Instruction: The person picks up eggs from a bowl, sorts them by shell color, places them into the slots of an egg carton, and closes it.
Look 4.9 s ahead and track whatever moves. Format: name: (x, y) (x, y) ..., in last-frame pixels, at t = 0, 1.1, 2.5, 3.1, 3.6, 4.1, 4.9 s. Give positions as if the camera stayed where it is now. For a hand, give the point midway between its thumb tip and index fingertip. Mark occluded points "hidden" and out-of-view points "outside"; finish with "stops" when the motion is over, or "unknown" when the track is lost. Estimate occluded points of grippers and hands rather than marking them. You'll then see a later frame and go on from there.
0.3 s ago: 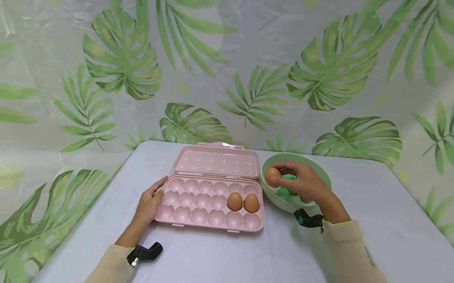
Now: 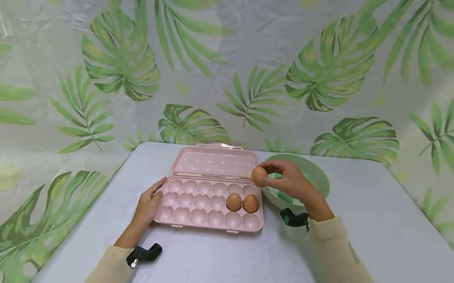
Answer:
brown egg: (260, 175) (229, 180) (226, 186) (223, 190) (220, 192) (219, 197) (218, 200)
right hand: (260, 174) (232, 178) (228, 183) (224, 185) (222, 189) (220, 193) (220, 195)

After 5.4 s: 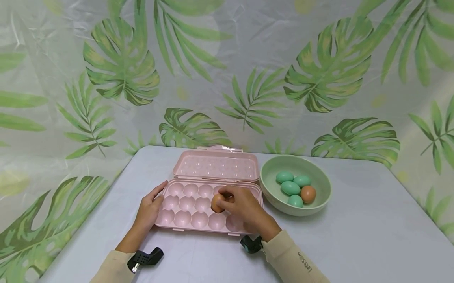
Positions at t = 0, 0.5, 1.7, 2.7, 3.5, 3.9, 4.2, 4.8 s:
right hand: (221, 197) (224, 191) (243, 171) (274, 173) (294, 176) (297, 180) (299, 182) (299, 186)

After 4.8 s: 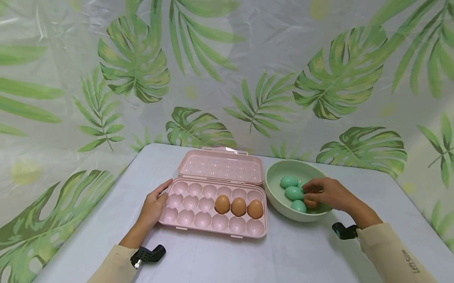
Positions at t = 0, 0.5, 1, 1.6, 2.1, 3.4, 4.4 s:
brown egg: (311, 203) (311, 204) (309, 206) (306, 205) (306, 204) (303, 194) (267, 181)
right hand: (304, 191) (304, 194) (301, 200) (300, 201) (302, 202) (298, 188) (266, 176)

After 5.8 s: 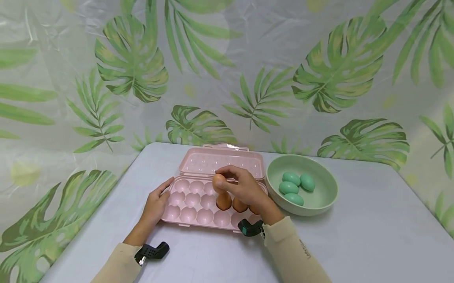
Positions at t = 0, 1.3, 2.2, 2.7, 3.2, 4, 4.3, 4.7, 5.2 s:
brown egg: (220, 183) (211, 186) (210, 191) (208, 195) (207, 198) stops
right hand: (219, 178) (211, 181) (211, 186) (209, 190) (210, 190) (211, 187) (214, 184) (216, 180) (229, 174)

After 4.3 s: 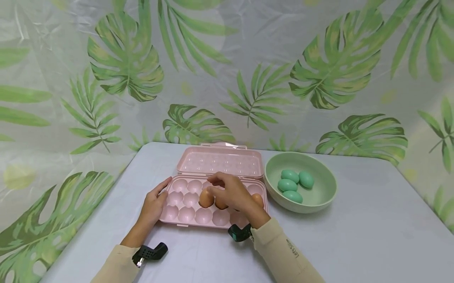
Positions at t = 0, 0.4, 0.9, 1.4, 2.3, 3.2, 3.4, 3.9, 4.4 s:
right hand: (212, 184) (213, 180) (226, 173) (249, 172) (282, 173) (290, 180) (292, 183) (291, 188) (289, 190)

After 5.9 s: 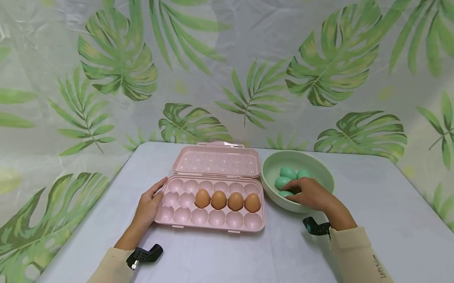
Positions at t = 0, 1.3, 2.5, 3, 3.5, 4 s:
mint green egg: (287, 195) (287, 189) (283, 183) (279, 183) (273, 187) (267, 194)
right hand: (285, 194) (286, 186) (283, 178) (280, 179) (274, 183) (269, 190)

